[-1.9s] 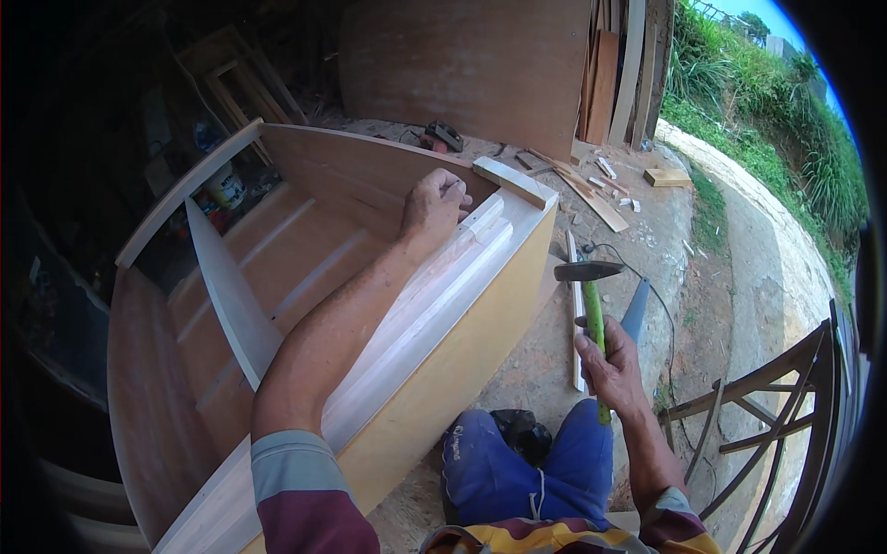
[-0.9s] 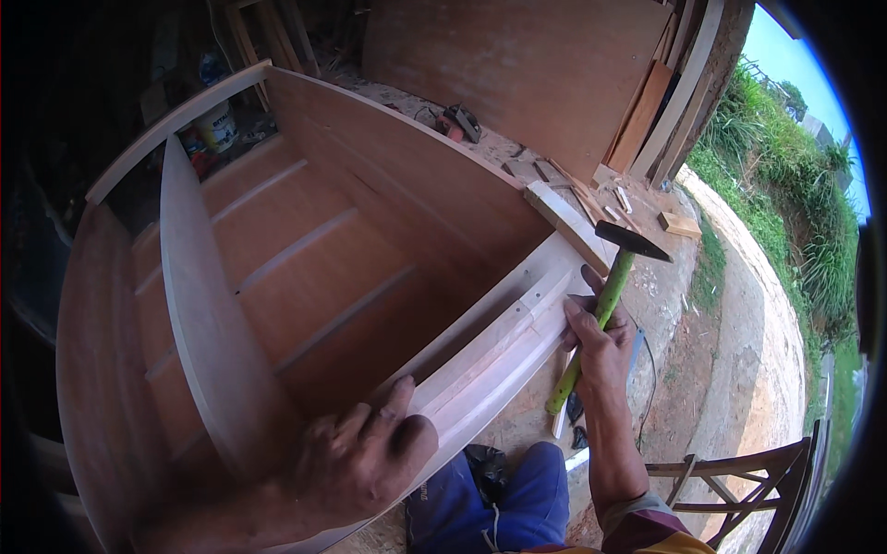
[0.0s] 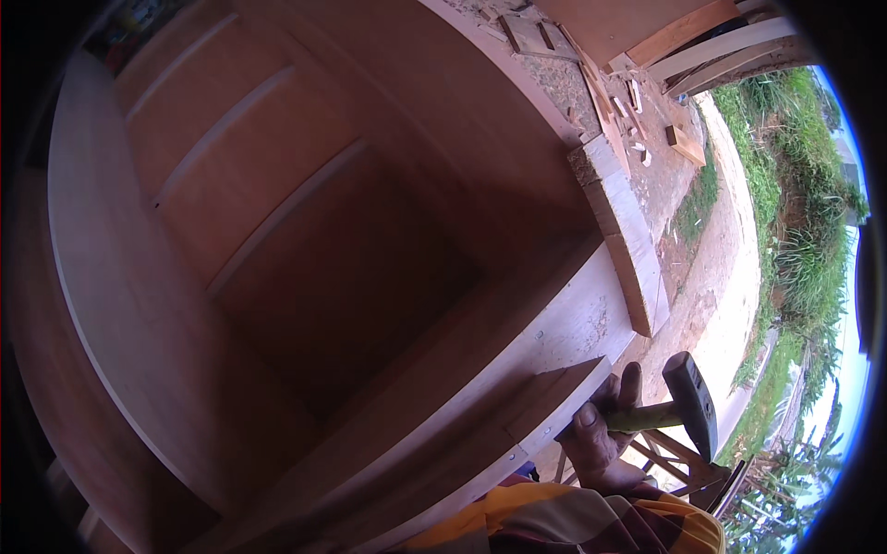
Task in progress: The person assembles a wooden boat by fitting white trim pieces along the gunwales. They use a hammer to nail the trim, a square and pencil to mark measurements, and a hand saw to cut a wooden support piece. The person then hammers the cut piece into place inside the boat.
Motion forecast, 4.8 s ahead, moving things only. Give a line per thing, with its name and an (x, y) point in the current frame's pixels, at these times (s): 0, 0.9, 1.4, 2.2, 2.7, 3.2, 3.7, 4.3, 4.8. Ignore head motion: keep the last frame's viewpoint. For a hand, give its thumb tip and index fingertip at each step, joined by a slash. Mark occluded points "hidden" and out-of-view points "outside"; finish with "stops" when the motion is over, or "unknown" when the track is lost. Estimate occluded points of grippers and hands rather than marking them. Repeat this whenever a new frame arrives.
hammer with green handle: (649, 415) (691, 407) (681, 426) (681, 414) (800, 402) (703, 399) (671, 359) (686, 388) hidden
long white wooden trim strip: (423, 499) (366, 476) (366, 476) (366, 476) (366, 476) (352, 482) (338, 488) (375, 486) (369, 474)
left hand: outside (570, 338)/(552, 313) (570, 339)/(554, 316) (569, 344)/(557, 318) (559, 339)/(544, 314) (507, 395)/(513, 336) (487, 409)/(473, 357) (521, 400)/(488, 368) (509, 393)/(482, 359)
right hand: (573, 426)/(614, 362) (672, 437)/(692, 390) (672, 447)/(702, 408) (675, 426)/(698, 404) (746, 428)/(791, 399) (684, 417)/(720, 385) (658, 397)/(687, 352) (688, 421)/(721, 373) (771, 444)/(816, 399)

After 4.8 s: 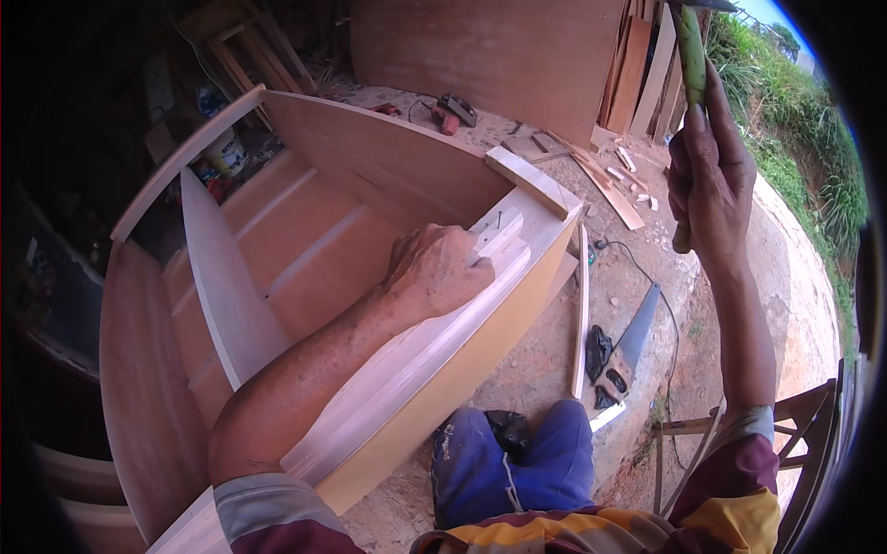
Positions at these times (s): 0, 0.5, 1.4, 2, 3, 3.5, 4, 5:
hammer with green handle: (693, 80) (556, 179) (538, 229) (615, 239) (562, 368) (608, 260) (594, 271) (524, 379)
long white wooden trim strip: (398, 353) (397, 351) (396, 354) (378, 345) (338, 365) (363, 371) (353, 382) hidden
short wooden block: (532, 181) (532, 181) (532, 181) (532, 181) (548, 357) (530, 389) stops
left hand: (479, 264)/(464, 259) (476, 263)/(460, 256) (474, 263)/(457, 254) (379, 359)/(356, 314) (157, 516)/(141, 524) (160, 547)/(153, 543) (160, 552)/(153, 544) unknown
right hand: (641, 155)/(624, 105) (601, 206)/(570, 161) (584, 242)/(558, 195) (591, 259)/(597, 232) (549, 369)/(551, 366) (583, 258)/(574, 236) (566, 267)/(549, 255) (510, 385)/(506, 362)

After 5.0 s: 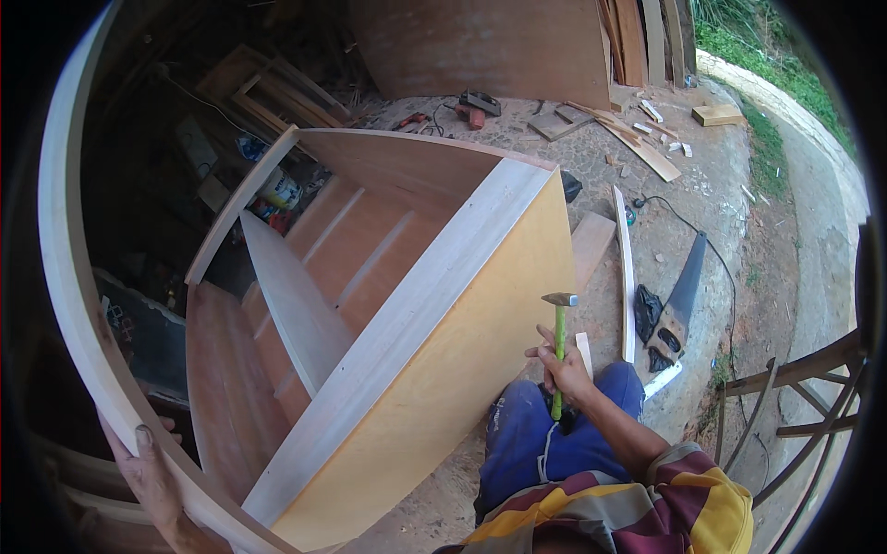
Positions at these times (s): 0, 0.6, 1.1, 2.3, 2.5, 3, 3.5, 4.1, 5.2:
hammer with green handle: (560, 343) (600, 352) (601, 333) (596, 354) stops
long white wooden trim strip: (67, 284) (413, 308) (405, 311) (374, 325) (376, 329) (360, 341) (450, 242) stops
blue and white plastic packet: hidden hidden hidden hidden (544, 457) (533, 466) (519, 414) (492, 431) (488, 442)
left hand: (135, 424)/(111, 388) (352, 439)/(334, 391) (343, 446)/(317, 405) (334, 374)/(312, 345) (335, 378)/(314, 349) (328, 381)/(306, 354) (453, 447)/(432, 419) (491, 438)/(484, 416) (485, 441)/(485, 426)
right hand: (542, 349)/(543, 328) (584, 353)/(587, 336) (602, 345)/(606, 332) (633, 382)/(637, 369) (594, 385)/(594, 374) (539, 470)/(546, 466) (516, 434)/(520, 430) (479, 440)/(483, 434) (569, 381)/(570, 379)

